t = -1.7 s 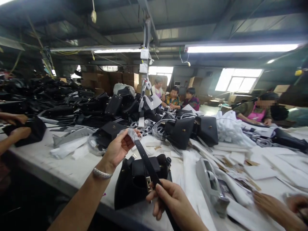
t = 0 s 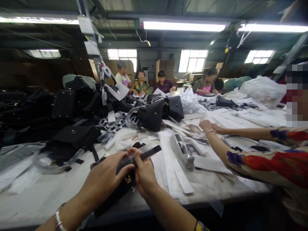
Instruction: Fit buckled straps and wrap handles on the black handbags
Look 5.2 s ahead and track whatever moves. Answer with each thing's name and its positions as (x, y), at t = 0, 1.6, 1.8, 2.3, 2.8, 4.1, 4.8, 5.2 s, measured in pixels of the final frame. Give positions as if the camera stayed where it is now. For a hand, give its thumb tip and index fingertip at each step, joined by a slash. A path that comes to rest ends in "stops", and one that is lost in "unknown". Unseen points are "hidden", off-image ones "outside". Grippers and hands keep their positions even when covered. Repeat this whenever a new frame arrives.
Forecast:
black handbag with gold clasp: (118, 189) (118, 189) (118, 189) (128, 173) (121, 183) (121, 191) (121, 194) (120, 196)
black strap in clear plastic sleeve: (130, 160) (143, 184) (141, 185) (102, 182) (84, 198) (95, 209) (96, 206) (92, 217)
right hand: (139, 150)/(134, 149) (159, 163)/(157, 167) (156, 158)/(154, 161) (143, 150)/(139, 143) (135, 160)/(136, 155) (133, 173)/(137, 160) (136, 174)/(138, 165) (135, 175)/(138, 170)

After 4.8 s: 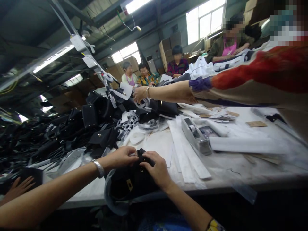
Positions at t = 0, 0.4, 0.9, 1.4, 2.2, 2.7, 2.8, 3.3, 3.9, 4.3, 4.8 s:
black handbag with gold clasp: (132, 180) (131, 182) (128, 186) (130, 183) (132, 182) (136, 179) (137, 179) (141, 179) (145, 175) (142, 175) (138, 176)
black strap in clear plastic sleeve: (108, 189) (108, 197) (105, 204) (108, 198) (109, 202) (113, 200) (113, 199) (112, 193) (117, 189) (115, 193) (114, 194)
left hand: (142, 158)/(135, 160) (137, 159)/(139, 157) (144, 167)/(147, 158) (141, 166)/(143, 159) (142, 167)/(142, 159) (143, 165)/(142, 160) (143, 164)/(142, 160) (143, 161)/(138, 162) (143, 163)/(139, 162) (141, 164)/(139, 162) (140, 163)/(140, 159)
right hand: (142, 163)/(142, 156) (141, 164)/(143, 160) (142, 161)/(146, 162) (166, 158)/(166, 161) (145, 164)/(146, 161) (147, 163)/(145, 163) (147, 163)/(145, 162) (145, 163)/(144, 162) (146, 164)/(146, 162) stops

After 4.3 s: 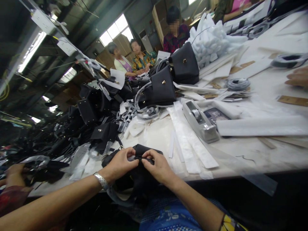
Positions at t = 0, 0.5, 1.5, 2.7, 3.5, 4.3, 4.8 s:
black handbag with gold clasp: (136, 178) (129, 181) outside outside (63, 217) outside outside
black strap in clear plastic sleeve: (112, 194) (111, 195) (100, 190) outside (126, 153) (102, 169) (122, 155)
left hand: (139, 160)/(137, 158) (137, 160)/(138, 155) (75, 207)/(73, 207) outside (85, 160)/(89, 146) (84, 165)/(79, 153) (62, 167)/(71, 157)
right hand: (145, 160)/(144, 157) (145, 160)/(144, 157) (108, 183)/(90, 175) unknown

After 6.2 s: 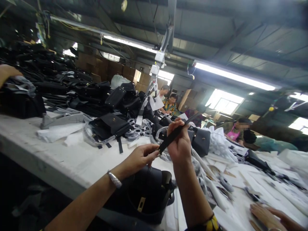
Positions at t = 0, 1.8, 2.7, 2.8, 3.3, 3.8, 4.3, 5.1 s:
black handbag with gold clasp: (146, 194) (139, 196) (137, 199) (137, 198) (133, 198) (136, 199) (136, 198) (140, 196)
black strap in clear plastic sleeve: (168, 141) (171, 175) (169, 169) (168, 168) (160, 165) (161, 170) (160, 170) (156, 176)
left hand: (160, 153)/(164, 151) (157, 175)/(159, 173) (154, 168)/(154, 167) (154, 165)/(153, 165) (142, 166)/(146, 155) (141, 164)/(138, 158) (140, 163)/(138, 156) (144, 166)/(142, 159)
right hand: (188, 121)/(183, 122) (187, 157)/(183, 160) (158, 164)/(155, 163) (156, 163)/(152, 162) (200, 122)/(195, 122) (155, 153)/(160, 162) (151, 151)/(156, 162) (145, 159)/(149, 166)

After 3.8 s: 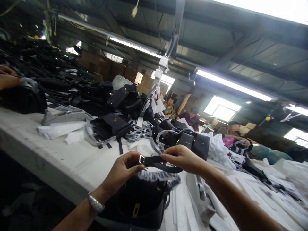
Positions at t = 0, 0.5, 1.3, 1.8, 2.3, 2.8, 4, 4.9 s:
black handbag with gold clasp: (142, 201) (142, 200) (145, 198) (148, 196) (143, 193) (152, 196) (134, 197) (141, 199)
black strap in clear plastic sleeve: (166, 173) (165, 173) (160, 179) (144, 169) (131, 158) (156, 162) (163, 163) (163, 156)
left hand: (146, 166)/(143, 159) (145, 165)/(143, 158) (148, 169)/(146, 161) (135, 165)/(140, 158) (80, 179)/(79, 178) (147, 157)/(145, 157) (150, 159)/(149, 160) (140, 155)/(141, 153)
right hand: (160, 156)/(165, 165) (157, 154)/(160, 164) (150, 161)/(153, 168) (140, 169)/(140, 154) (143, 163)/(142, 156) (161, 174)/(160, 167) (136, 168)/(134, 164) (142, 165)/(148, 153)

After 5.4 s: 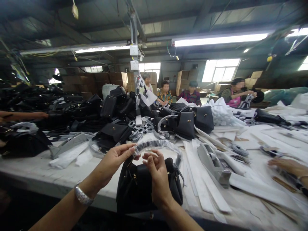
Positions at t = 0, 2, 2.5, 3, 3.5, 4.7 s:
black handbag with gold clasp: (147, 186) (147, 186) (144, 191) (128, 196) (111, 203) (129, 194)
black strap in clear plastic sleeve: (154, 145) (146, 148) (151, 143) (110, 165) (122, 164) (134, 164)
left hand: (136, 148)/(140, 145) (122, 162)/(129, 155) (124, 166)/(128, 160) (101, 170)/(107, 162) (117, 160)/(118, 150) (127, 171)/(128, 163)
right hand: (150, 156)/(153, 148) (143, 152)/(140, 147) (139, 170)/(136, 173) (99, 177)/(101, 174) (102, 135)/(117, 141) (135, 89)/(131, 95)

